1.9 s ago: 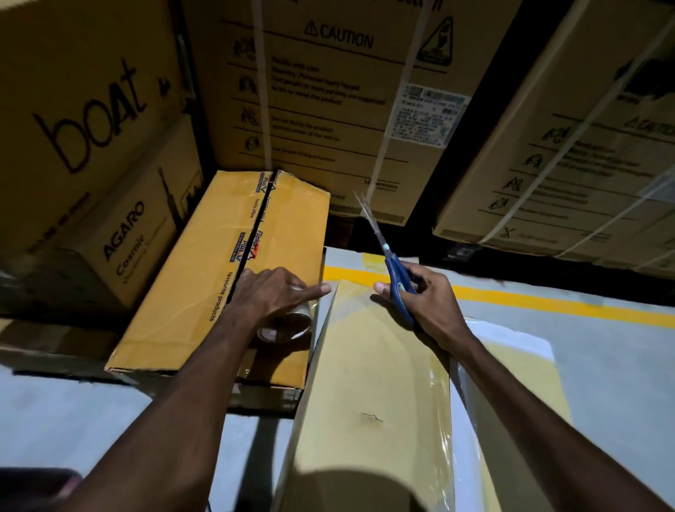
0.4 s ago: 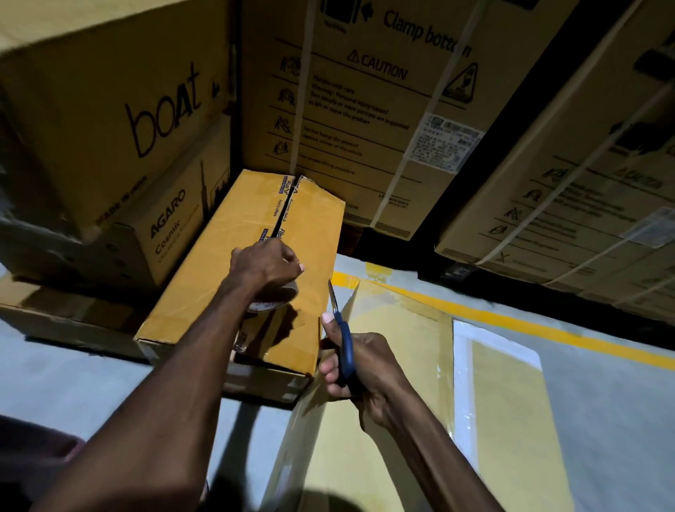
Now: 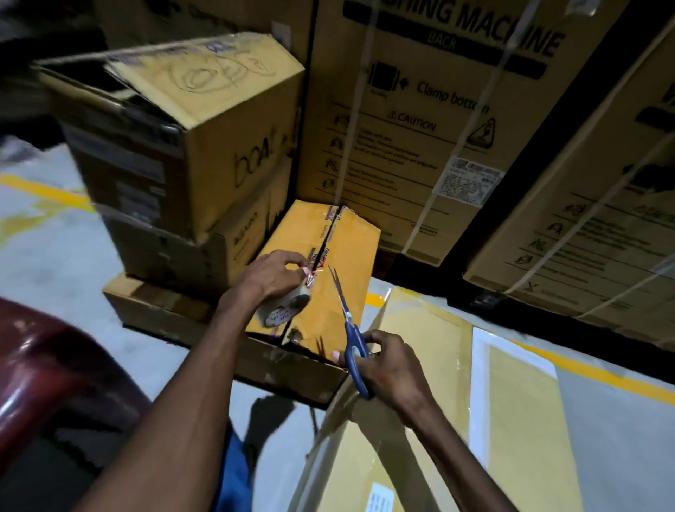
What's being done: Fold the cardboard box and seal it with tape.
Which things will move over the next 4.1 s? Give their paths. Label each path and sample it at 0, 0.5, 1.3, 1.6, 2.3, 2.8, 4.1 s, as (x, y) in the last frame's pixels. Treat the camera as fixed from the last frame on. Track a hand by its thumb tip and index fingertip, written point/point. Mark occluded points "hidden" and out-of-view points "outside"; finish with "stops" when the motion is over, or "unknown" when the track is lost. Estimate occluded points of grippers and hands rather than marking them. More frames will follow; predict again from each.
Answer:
blue-handled scissors: (351, 333) (95, 383) outside outside hidden hidden hidden
roll of clear tape: (283, 305) outside outside outside hidden hidden hidden
plain pale cardboard box with white tape: (459, 417) (459, 417) (459, 417) (459, 417) (459, 417) (464, 426) (534, 366)
left hand: (313, 267)/(312, 271) outside outside outside (422, 327)/(409, 303) (421, 306)/(396, 305) (456, 315)/(418, 332)
right hand: (329, 351)/(349, 344) (97, 387)/(136, 383) outside (54, 377)/(72, 341) (540, 387)/(545, 375) (536, 368)/(553, 362) (617, 388)/(606, 383)

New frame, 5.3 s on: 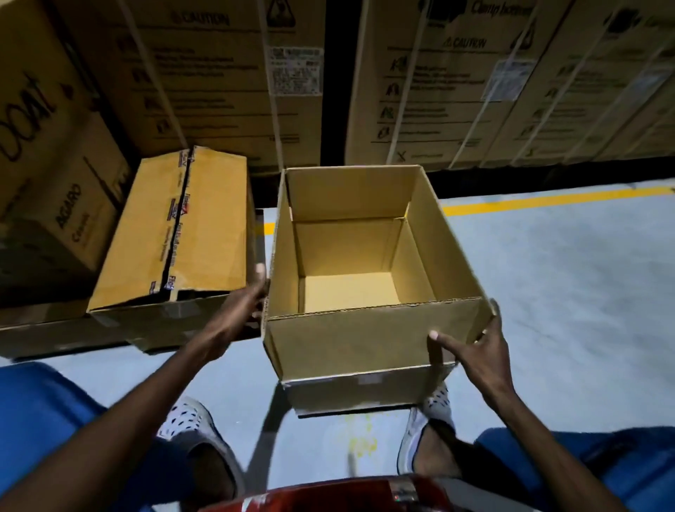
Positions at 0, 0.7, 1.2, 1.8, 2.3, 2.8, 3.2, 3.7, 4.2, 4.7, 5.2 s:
plain pale cardboard box with white tape: (367, 290) (346, 286) (358, 280) (355, 279) (349, 293) (357, 290) (359, 292) (357, 294) (351, 294) (345, 310) (351, 309)
left hand: (268, 269)/(274, 288) (260, 284)/(248, 252) (294, 256)/(278, 236) (289, 216)/(283, 204) (285, 212)/(287, 210) (292, 213)/(306, 214) (296, 237)/(296, 233) (307, 236)/(305, 230) (332, 270)/(324, 258) (343, 311)/(337, 295) (311, 306)/(294, 309)
right hand: (427, 331)/(484, 295) (424, 341)/(403, 290) (385, 334)/(387, 307) (386, 217)/(418, 179) (365, 248)/(391, 245) (363, 266)/(377, 252) (426, 262)/(423, 243) (417, 262)/(419, 232) (377, 274)/(381, 243) (355, 298)/(359, 279) (391, 310)/(401, 320)

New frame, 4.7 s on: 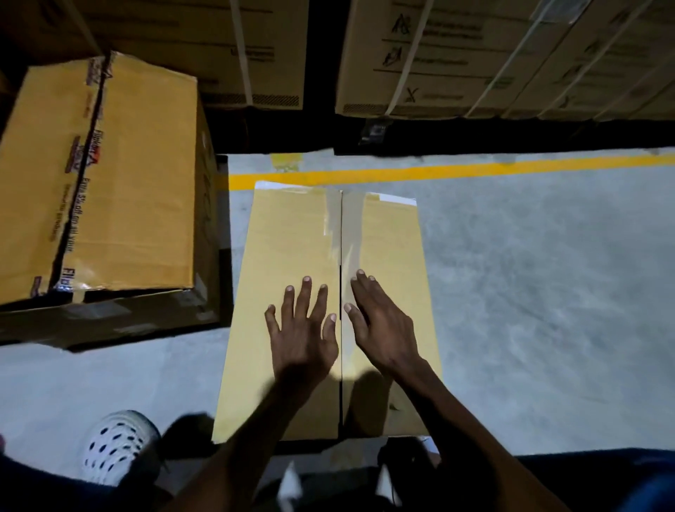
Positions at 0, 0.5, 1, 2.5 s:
plain pale cardboard box with white tape: (332, 311) (344, 317) (341, 188) outside
left hand: (330, 320)/(322, 293) (286, 321)/(262, 316) (215, 167)/(177, 162) outside
right hand: (348, 304)/(354, 274) (399, 327)/(407, 332) (440, 221)/(442, 235) (52, 165)/(3, 96)

